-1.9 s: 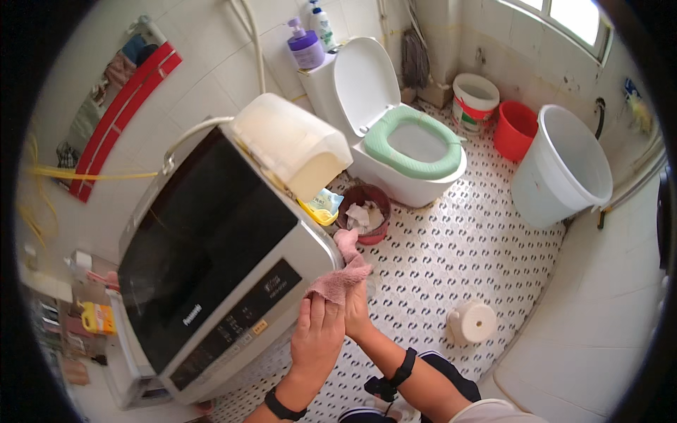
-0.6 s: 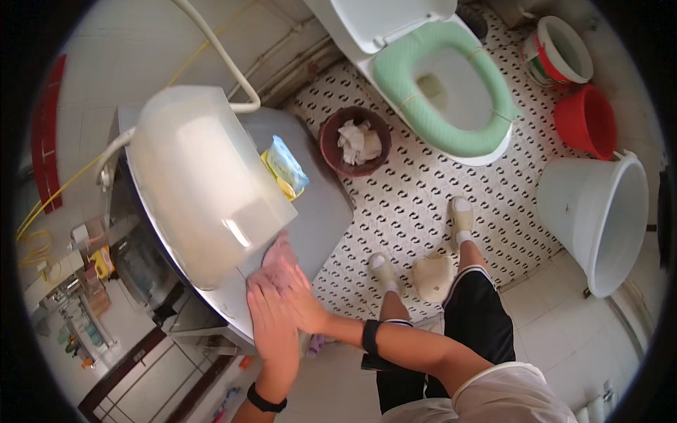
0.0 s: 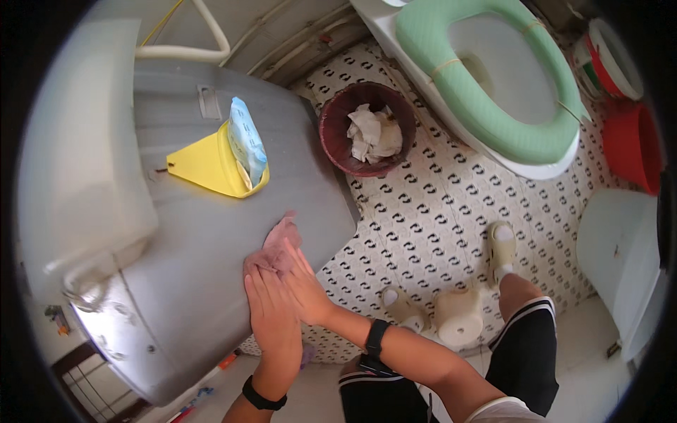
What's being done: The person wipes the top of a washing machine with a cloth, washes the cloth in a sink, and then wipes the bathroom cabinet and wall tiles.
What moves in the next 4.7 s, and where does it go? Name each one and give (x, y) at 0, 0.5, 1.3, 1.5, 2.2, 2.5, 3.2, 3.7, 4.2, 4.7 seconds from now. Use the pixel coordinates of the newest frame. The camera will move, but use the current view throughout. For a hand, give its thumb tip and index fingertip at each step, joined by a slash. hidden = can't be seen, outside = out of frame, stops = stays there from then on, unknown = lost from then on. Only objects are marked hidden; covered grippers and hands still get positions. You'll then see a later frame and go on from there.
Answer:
pink cleaning cloth: (275, 250) (296, 217) (229, 243) (145, 300) (277, 205) (307, 190) (264, 191) (326, 187) (306, 173) (262, 183)
left hand: (281, 292)/(268, 270) (307, 255)/(290, 235) (278, 288)/(242, 263) (218, 329)/(162, 328) (293, 246)/(264, 218) (322, 234)/(305, 201) (287, 234)/(260, 205) (334, 219)/(325, 195) (322, 227)/(304, 186) (282, 226)/(259, 207)
right hand: (279, 284)/(269, 260) (300, 246)/(286, 223) (256, 268)/(242, 247) (181, 313)/(167, 287) (279, 227)/(265, 211) (306, 205)/(300, 190) (270, 221)/(259, 204) (324, 204)/(319, 194) (302, 196)/(299, 179) (264, 197)/(255, 187)

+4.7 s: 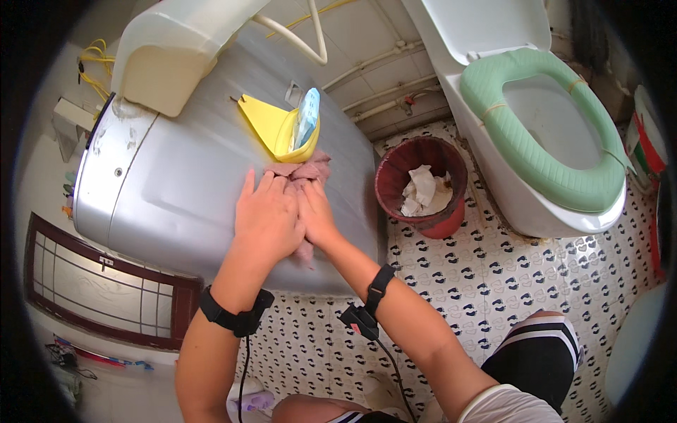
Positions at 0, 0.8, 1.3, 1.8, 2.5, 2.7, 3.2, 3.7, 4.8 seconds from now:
pink cleaning cloth: (303, 173) (322, 167) (331, 136) (339, 133) (339, 119) (341, 120) (330, 98) (328, 100) (336, 104)
yellow plastic holder with blue wipes pack: (281, 129) (283, 124) (289, 108) (291, 107) (291, 97) (291, 98) (284, 87) (282, 89) (288, 82)
left hand: (298, 218)/(287, 184) (258, 123)/(251, 130) (258, 112)/(259, 116) (247, 113)/(239, 98) (252, 120)/(238, 104) (245, 114)/(234, 103) (253, 116)/(239, 106) (257, 124)/(243, 108) (311, 93)/(281, 83)
right hand: (298, 191)/(296, 183) (315, 136)/(309, 128) (330, 103)/(320, 98) (331, 95)/(326, 90) (327, 81)/(322, 84) (322, 78)/(324, 82) (297, 94)/(320, 68) (300, 75)/(317, 63) (345, 70)/(324, 70)

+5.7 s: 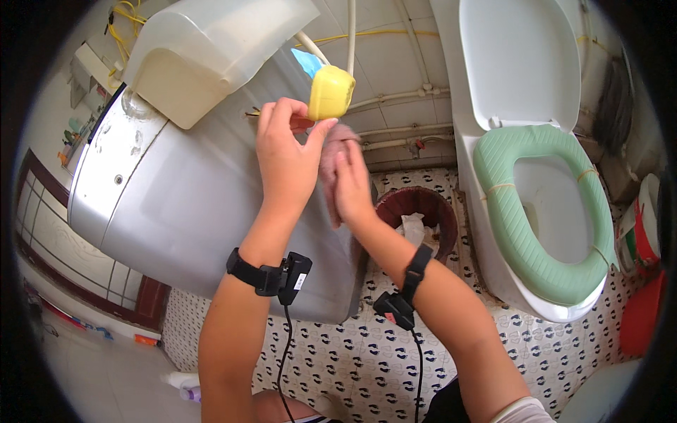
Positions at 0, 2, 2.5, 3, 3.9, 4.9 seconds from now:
pink cleaning cloth: (334, 164) (316, 198) (339, 192) (300, 129) (317, 142) (349, 176)
yellow plastic holder with blue wipes pack: (326, 93) (303, 143) (291, 155) (276, 143) (313, 147) (284, 140)
left hand: (330, 122)/(308, 114) (310, 178)/(294, 165) (309, 200)/(287, 173) (325, 183)/(307, 151) (312, 142)/(290, 110) (330, 171)/(330, 144)
right hand: (343, 152)/(343, 137) (314, 192)/(319, 182) (352, 175)/(339, 169) (311, 126)/(305, 122) (299, 89)/(305, 82) (339, 171)/(342, 167)

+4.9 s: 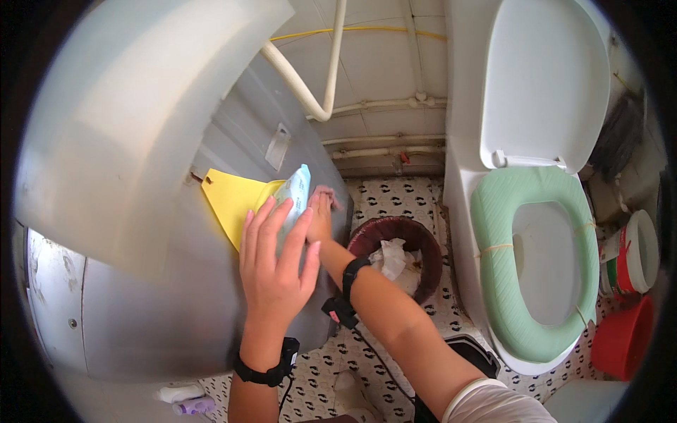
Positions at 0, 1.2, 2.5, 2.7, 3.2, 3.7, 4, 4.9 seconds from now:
pink cleaning cloth: (325, 197) (325, 269) (336, 158) (273, 100) (295, 117) (315, 224) (282, 267) (233, 294)
yellow plastic holder with blue wipes pack: (248, 206) (241, 223) (259, 201) (251, 207) (252, 201) (251, 208) (259, 244) (259, 244)
left hand: (307, 244)/(307, 213) (289, 250)/(285, 219) (304, 244)/(299, 212) (291, 251)/(285, 221) (282, 240)/(272, 211) (308, 248)/(286, 219) (259, 298)/(239, 281) (216, 361)/(197, 340)
right hand: (314, 193)/(317, 184) (324, 273)/(327, 273) (325, 177)/(326, 173) (275, 121)/(275, 108) (280, 123)/(279, 104) (301, 230)/(301, 212) (275, 287)/(273, 258) (249, 329)/(227, 322)

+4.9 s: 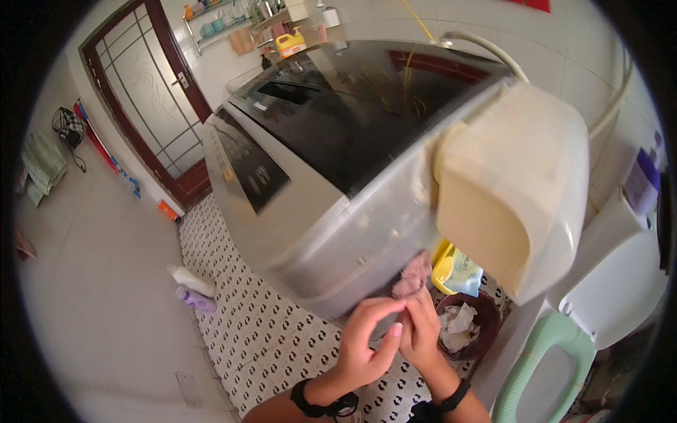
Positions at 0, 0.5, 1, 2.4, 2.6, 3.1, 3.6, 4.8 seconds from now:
pink cleaning cloth: (413, 277) (357, 357) (163, 238) (193, 130) (203, 119) (233, 100) (256, 84) (266, 82)
left hand: (395, 318)/(396, 297) (361, 365)/(358, 348) (155, 272)/(163, 249) (189, 127)/(199, 126) (205, 112)/(211, 112) (233, 95)/(237, 98) (255, 82)/(261, 83) (261, 78)/(263, 80)
right hand: (401, 304)/(395, 292) (374, 368)/(369, 351) (159, 224)/(164, 201) (199, 118)/(201, 121) (212, 109)/(214, 111) (250, 83)/(253, 87) (280, 68)/(290, 73) (266, 85)/(271, 87)

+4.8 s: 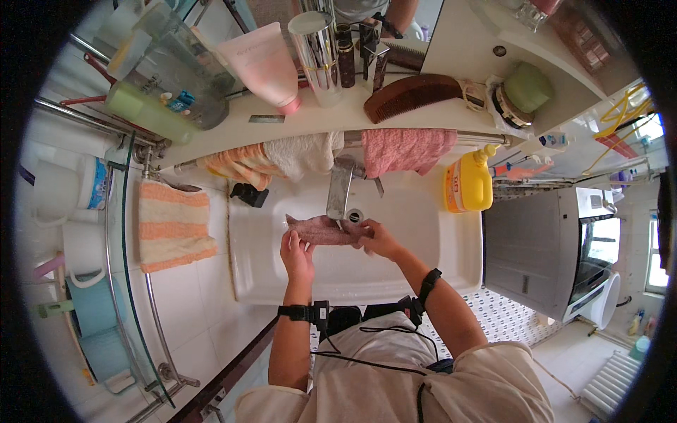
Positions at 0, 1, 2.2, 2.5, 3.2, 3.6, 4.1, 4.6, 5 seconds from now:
pink cleaning cloth: (329, 231) (342, 228) (342, 249) stops
left hand: (293, 231)/(295, 228) (323, 227)/(333, 223) (336, 230)/(336, 231) (334, 228)/(343, 231) (327, 228)/(339, 236) (327, 227)/(338, 233) (332, 230)/(341, 238) (331, 230)/(340, 239) (325, 233)/(323, 244)
right hand: (356, 238)/(354, 229) (380, 190)/(373, 203) (344, 228)/(343, 229) (352, 223)/(346, 230) (343, 229)/(342, 235) (343, 224)/(336, 234) (340, 224)/(335, 235) (339, 224)/(334, 234) (352, 238)/(352, 234)

